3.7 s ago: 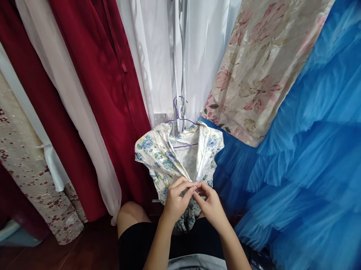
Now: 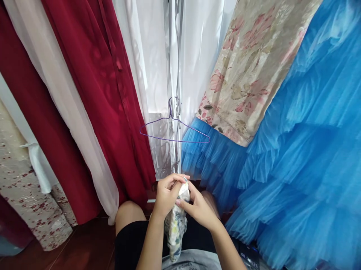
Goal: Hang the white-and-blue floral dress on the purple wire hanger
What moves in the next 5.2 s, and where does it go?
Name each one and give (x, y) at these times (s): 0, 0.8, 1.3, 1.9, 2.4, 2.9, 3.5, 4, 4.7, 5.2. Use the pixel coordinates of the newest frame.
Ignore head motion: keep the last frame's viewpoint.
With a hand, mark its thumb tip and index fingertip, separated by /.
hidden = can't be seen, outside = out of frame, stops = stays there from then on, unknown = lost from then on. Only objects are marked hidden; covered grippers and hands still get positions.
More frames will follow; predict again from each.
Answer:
white-and-blue floral dress: (177, 221) (190, 176) (181, 166) (171, 173) (176, 175) (171, 176) (127, 206) (170, 172) (176, 177) (172, 177)
purple wire hanger: (174, 129) (174, 129) (166, 128) (172, 124) (176, 122) (159, 127) (117, 152) (190, 119) (178, 128) (178, 128)
left hand: (184, 180)/(185, 183) (174, 183)/(177, 177) (141, 159)/(140, 159) (143, 120)/(142, 126) (155, 123)/(151, 128) (154, 126)/(146, 132) (157, 107)/(163, 127) (140, 133)/(154, 135) (171, 196)/(170, 183) (178, 202)/(176, 188)
right hand: (176, 202)/(176, 188) (201, 128)/(202, 131) (196, 129)/(197, 132) (202, 135)/(204, 137) (205, 127)/(206, 121) (186, 131)/(185, 128) (174, 158)/(172, 126) (211, 139)/(215, 125) (217, 152)/(222, 142) (183, 177)/(188, 185)

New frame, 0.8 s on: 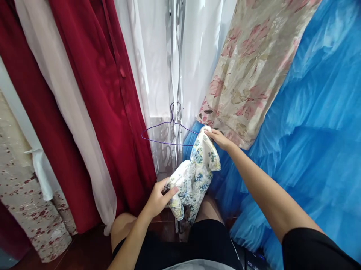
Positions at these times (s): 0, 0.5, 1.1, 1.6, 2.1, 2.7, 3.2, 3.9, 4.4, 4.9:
white-and-blue floral dress: (193, 180) (184, 170) (174, 177) (179, 179) (175, 180) (133, 211) (173, 176) (179, 181) (175, 182) (175, 182)
purple wire hanger: (173, 132) (170, 133) (175, 129) (179, 127) (163, 132) (125, 157) (193, 124) (180, 132) stops
left hand: (178, 188)/(180, 181) (144, 163)/(143, 163) (146, 125)/(145, 131) (158, 127)/(154, 133) (157, 130)/(148, 137) (161, 113)/(167, 132) (144, 138)/(157, 140) (174, 201)/(172, 188) (181, 207)/(178, 193) (154, 197)/(151, 195)
right hand: (203, 132)/(204, 136) (198, 134)/(199, 136) (204, 140)/(206, 141) (207, 131)/(208, 126) (189, 136)/(187, 133) (177, 163)/(175, 131) (213, 143)/(217, 130) (219, 156)/(225, 146) (186, 181)/(191, 189) (192, 189)/(199, 195)

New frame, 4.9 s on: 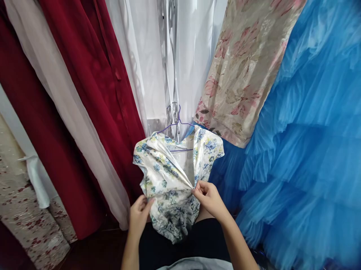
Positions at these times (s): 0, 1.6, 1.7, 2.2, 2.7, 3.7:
white-and-blue floral dress: (175, 184) (178, 181) (178, 181) (176, 170) (187, 186) (191, 223)
left hand: (154, 200)/(151, 198) (182, 171)/(182, 173) (177, 143)/(178, 138) (138, 125)/(142, 130) (155, 173)/(158, 178) (183, 192)/(192, 187)
right hand: (192, 190)/(199, 195) (186, 135)/(188, 141) (186, 136)/(188, 143) (179, 155)/(183, 159) (199, 164)/(198, 172) (199, 191)/(187, 201)

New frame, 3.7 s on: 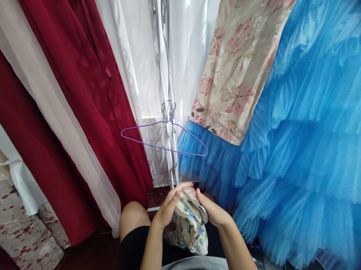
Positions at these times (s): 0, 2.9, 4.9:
white-and-blue floral dress: (187, 221) (176, 176) hidden
purple wire hanger: (166, 137) (174, 127) hidden
left hand: (179, 190)/(188, 185) (148, 130)/(142, 129) unknown
right hand: (195, 189)/(183, 200) (205, 131)/(200, 136) (238, 229)/(210, 205)

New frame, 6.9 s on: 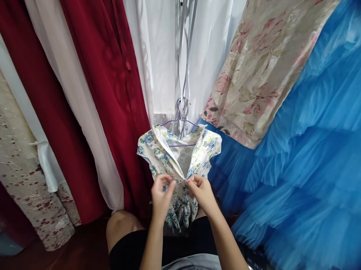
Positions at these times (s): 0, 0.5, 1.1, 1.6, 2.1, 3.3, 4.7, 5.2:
white-and-blue floral dress: (179, 173) (179, 170) (181, 174) (174, 164) (187, 183) (194, 170) (185, 166) (130, 208)
purple wire hanger: (179, 130) (179, 130) (179, 130) (179, 130) (179, 130) (177, 128) (162, 121) (148, 158)
left hand: (175, 182)/(170, 179) (192, 192)/(194, 195) (176, 139)/(178, 130) (131, 120)/(134, 122) (161, 150)/(163, 152) (181, 161)/(180, 163) (160, 123)/(154, 132) (174, 119)/(180, 132)
right hand: (185, 180)/(190, 187) (186, 136)/(190, 140) (187, 131)/(192, 135) (180, 149)/(184, 153) (193, 180)/(195, 178) (200, 127)/(202, 127) (203, 125)/(195, 132) (189, 173)/(182, 141)

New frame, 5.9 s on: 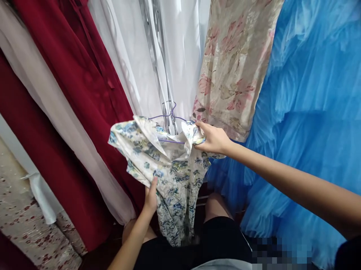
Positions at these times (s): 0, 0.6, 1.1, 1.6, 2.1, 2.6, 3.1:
white-and-blue floral dress: (169, 171) (180, 176) (183, 176) (182, 171) (182, 172) (185, 178) (185, 172)
purple wire hanger: (171, 126) (178, 133) stops
left hand: (154, 177)/(154, 169) (186, 198)/(177, 189) (176, 193)/(167, 188) (191, 188)/(192, 189) (176, 126)/(177, 129) (180, 140)/(181, 140) (181, 136)/(182, 141)
right hand: (197, 143)/(196, 125) (195, 182)/(196, 180) (192, 191)/(202, 197) (187, 196)/(196, 201) (188, 205)/(198, 214) (182, 136)/(181, 139) (184, 134)/(185, 138)

